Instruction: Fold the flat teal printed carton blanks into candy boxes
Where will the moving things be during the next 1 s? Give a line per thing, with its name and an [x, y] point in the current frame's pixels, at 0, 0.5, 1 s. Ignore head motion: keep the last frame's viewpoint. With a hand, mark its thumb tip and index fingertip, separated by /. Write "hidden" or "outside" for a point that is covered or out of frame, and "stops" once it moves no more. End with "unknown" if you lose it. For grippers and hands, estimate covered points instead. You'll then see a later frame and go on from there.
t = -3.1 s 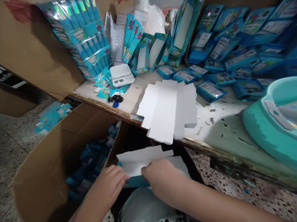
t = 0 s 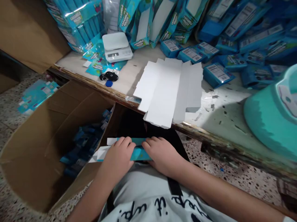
teal printed candy carton: [137, 151] [147, 138] [145, 135]
left hand: [130, 154]/[135, 149] [143, 148]/[139, 144] [140, 144]/[138, 140]
right hand: [146, 158]/[146, 150] [153, 148]/[155, 146] [152, 146]/[154, 145]

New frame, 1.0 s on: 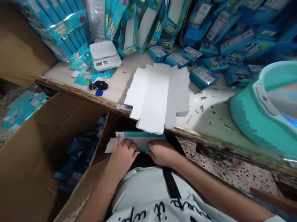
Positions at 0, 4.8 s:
teal printed candy carton: [140, 142] outside
left hand: [135, 152]/[134, 147] outside

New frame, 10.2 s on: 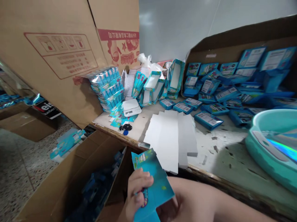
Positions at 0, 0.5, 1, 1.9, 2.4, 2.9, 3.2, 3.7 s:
teal printed candy carton: [151, 184] [110, 190] [150, 193] [164, 201] [158, 201] [199, 100] [173, 116] [172, 122]
right hand: [135, 169]/[116, 186] outside/[132, 213] outside/[151, 212] [174, 215]/[171, 217] outside [216, 138]/[217, 127] [175, 127]/[177, 125] [173, 132]/[177, 131]

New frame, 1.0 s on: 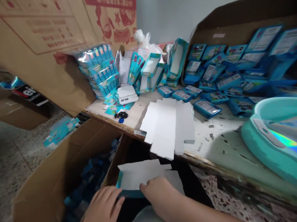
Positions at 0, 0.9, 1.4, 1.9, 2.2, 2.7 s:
teal printed candy carton: [146, 178] [159, 184] [154, 185] [213, 75] [172, 103] [170, 110]
left hand: [120, 200]/[122, 194] [153, 189]/[150, 193] [141, 207]/[147, 209] [180, 118]/[157, 99] [165, 115]/[162, 117] [165, 119]/[161, 121]
right hand: [155, 204]/[146, 194] [168, 195]/[165, 197] [164, 204]/[165, 202] [231, 123]/[232, 110] [173, 115]/[175, 113] [170, 120]/[175, 119]

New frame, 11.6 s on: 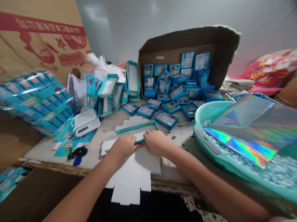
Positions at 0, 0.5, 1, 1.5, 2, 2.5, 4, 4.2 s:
teal printed candy carton: [137, 135] [136, 133] [109, 143] [91, 173] [104, 182] [73, 173] [127, 154] [119, 149]
left hand: [139, 146]/[134, 145] [133, 143]/[129, 138] [101, 134]/[48, 114] [74, 159]/[97, 155] [89, 159]/[103, 159] [126, 202]/[39, 152] [92, 168]/[100, 158] [91, 155]/[98, 148]
right hand: [144, 143]/[146, 140] [145, 141]/[147, 140] [133, 151]/[123, 146] [109, 181]/[80, 188] outside/[105, 176] [81, 185]/[88, 190] [123, 176]/[115, 167] [127, 161]/[124, 158]

